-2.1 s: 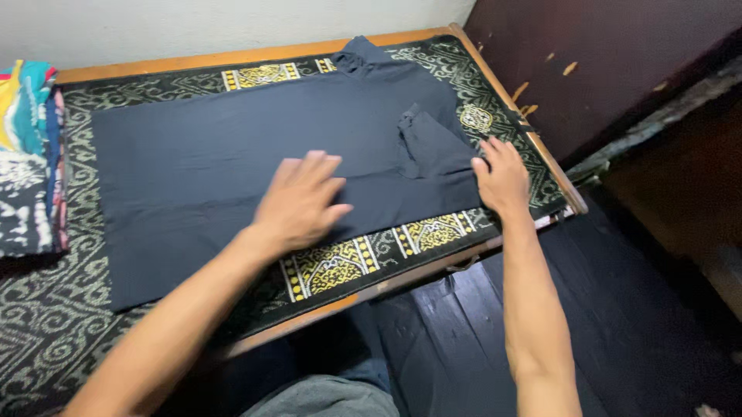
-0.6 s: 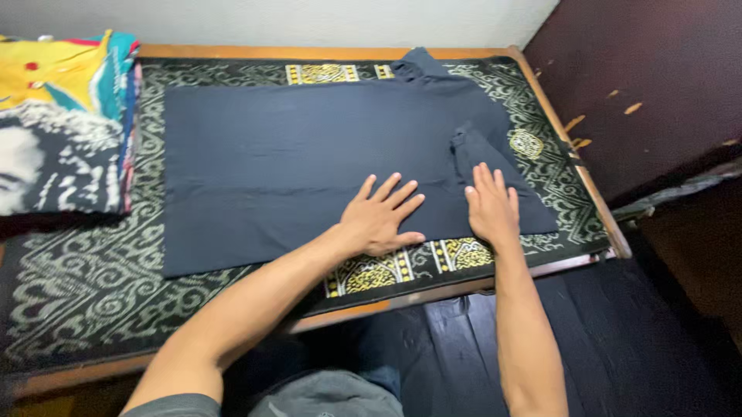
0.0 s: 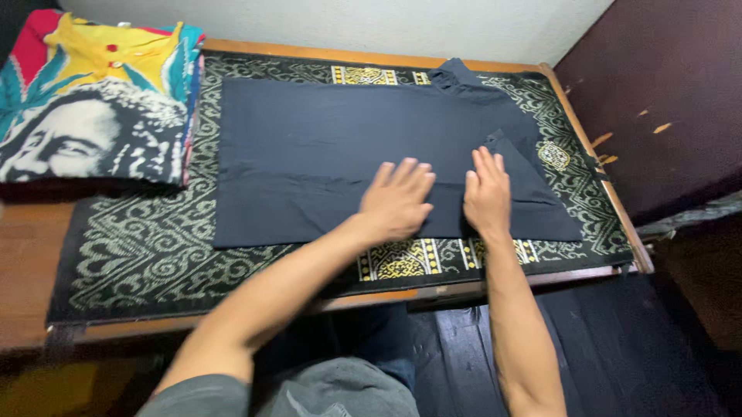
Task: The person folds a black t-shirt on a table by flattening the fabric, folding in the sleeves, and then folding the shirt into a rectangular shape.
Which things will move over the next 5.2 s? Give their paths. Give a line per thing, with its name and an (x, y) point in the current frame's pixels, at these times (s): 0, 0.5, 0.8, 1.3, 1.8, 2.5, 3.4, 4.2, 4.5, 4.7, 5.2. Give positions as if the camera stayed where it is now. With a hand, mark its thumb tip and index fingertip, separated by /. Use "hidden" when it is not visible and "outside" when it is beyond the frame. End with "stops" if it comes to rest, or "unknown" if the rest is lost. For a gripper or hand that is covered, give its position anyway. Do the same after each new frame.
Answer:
left hand: (428, 210)/(428, 175) (351, 228)/(346, 186) (289, 230)/(279, 187) (441, 208)/(438, 173) (298, 221)/(277, 175) (319, 213)/(312, 170) (232, 155)/(222, 154) (368, 216)/(377, 185) (333, 209)/(333, 168) (306, 203)/(303, 162) (408, 218)/(408, 182)
right hand: (471, 173)/(476, 152) (444, 175)/(446, 156) (443, 173)/(445, 155) (473, 170)/(470, 156) (451, 171)/(454, 158) (344, 204)/(339, 182) (251, 213)/(260, 170) (405, 170)/(405, 150) (371, 199)/(373, 166) (370, 196)/(376, 163) (459, 191)/(466, 169)

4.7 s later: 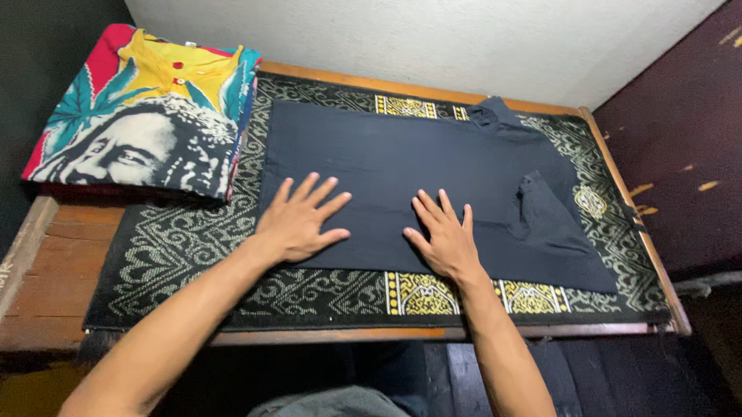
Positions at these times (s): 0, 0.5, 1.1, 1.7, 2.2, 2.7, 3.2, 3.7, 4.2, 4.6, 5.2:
black t-shirt: (424, 191) (424, 191) (424, 191) (423, 189) (418, 193) (397, 185) (437, 191) (436, 196) (428, 203) (424, 204) (414, 196)
left hand: (346, 235)/(346, 193) (444, 260)/(447, 224) (539, 287)/(542, 261) (529, 216)/(518, 205) (501, 195)/(499, 172) (532, 187)/(530, 190) (554, 180)/(559, 177) (497, 259)/(507, 253) (496, 275)/(496, 264) (517, 198)/(500, 188) (518, 207)/(496, 202)
right hand: (408, 233)/(416, 201) (498, 237)/(507, 216) (562, 273)/(591, 259) (565, 272)/(594, 258) (562, 271)/(591, 258) (580, 278)/(584, 270) (582, 279)/(585, 271) (581, 293)/(590, 288) (580, 294)/(591, 291) (582, 264)/(596, 253) (553, 244)/(571, 231)

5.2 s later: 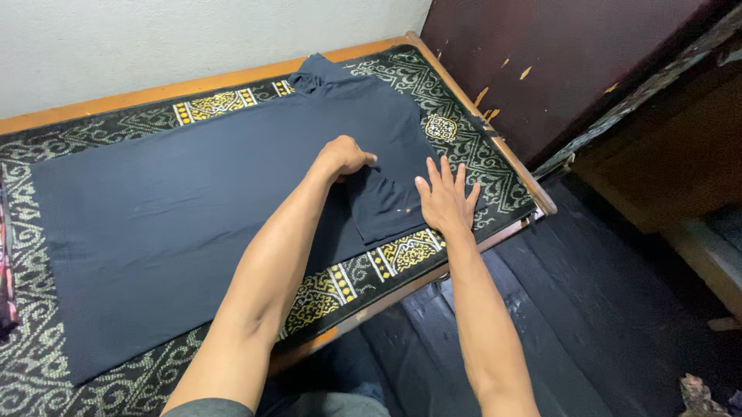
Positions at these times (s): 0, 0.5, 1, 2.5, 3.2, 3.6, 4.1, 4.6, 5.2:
left hand: (375, 160)/(357, 164) (355, 163)/(335, 158) (411, 219)/(415, 194) (353, 167)/(342, 159) (383, 209)/(370, 168) (373, 221)/(358, 170) (415, 212)/(417, 182) (361, 207)/(348, 168) (130, 180)/(107, 154)
right hand: (418, 181)/(431, 159) (417, 181)/(428, 162) (431, 180)/(436, 165) (417, 187)/(428, 167) (419, 182)/(432, 161) (396, 193)/(407, 167) (425, 193)/(431, 170) (409, 187)/(416, 162) (140, 197)/(128, 169)

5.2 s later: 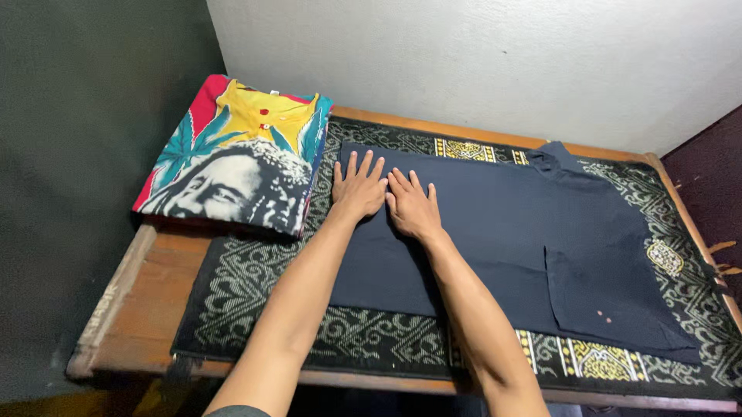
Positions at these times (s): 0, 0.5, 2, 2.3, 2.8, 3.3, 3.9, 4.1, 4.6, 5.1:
black t-shirt: (487, 243) (487, 243) (497, 286) (496, 284) (495, 284) (496, 270) (479, 264) stops
left hand: (387, 182)/(381, 157) (386, 166)/(373, 142) (339, 229)/(339, 231) (336, 236)/(337, 235) (346, 250)/(340, 239) (461, 233)/(456, 201) (377, 235)/(360, 192) (344, 242)/(343, 230) (352, 231)/(345, 223) (336, 198)/(344, 183)
right hand: (388, 197)/(390, 174) (456, 171)/(461, 152) (581, 285)/(576, 270) (583, 276)/(579, 266) (578, 276)/(573, 261) (468, 225)/(475, 199) (458, 224)/(465, 199) (421, 257)/(420, 243) (415, 246)/(419, 239) (405, 230)/(404, 204)

